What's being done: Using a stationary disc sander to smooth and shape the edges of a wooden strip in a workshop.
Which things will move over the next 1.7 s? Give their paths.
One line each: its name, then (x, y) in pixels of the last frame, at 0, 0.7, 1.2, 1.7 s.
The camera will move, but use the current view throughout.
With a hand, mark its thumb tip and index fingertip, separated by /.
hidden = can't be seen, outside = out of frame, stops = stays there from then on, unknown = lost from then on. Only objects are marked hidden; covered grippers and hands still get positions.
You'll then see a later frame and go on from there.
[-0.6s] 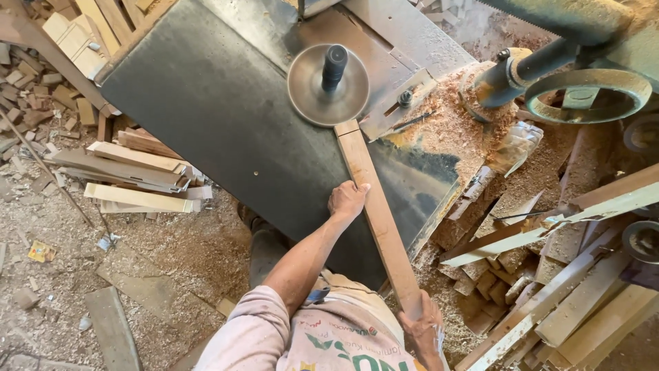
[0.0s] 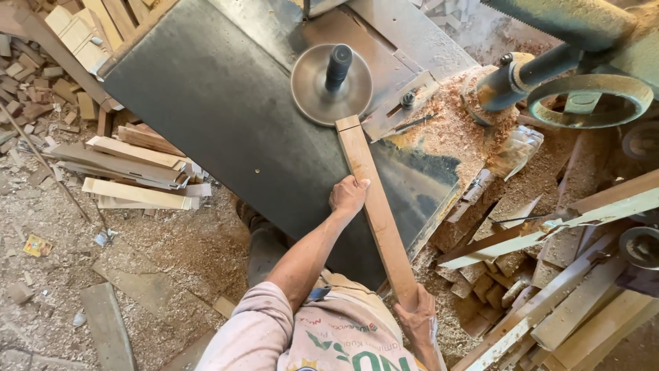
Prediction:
long wooden strip: (382, 225) (382, 223) (361, 263) (276, 246)
left hand: (366, 180)/(357, 193) (365, 176)/(356, 189) (343, 237)/(330, 240) (239, 239)/(239, 242)

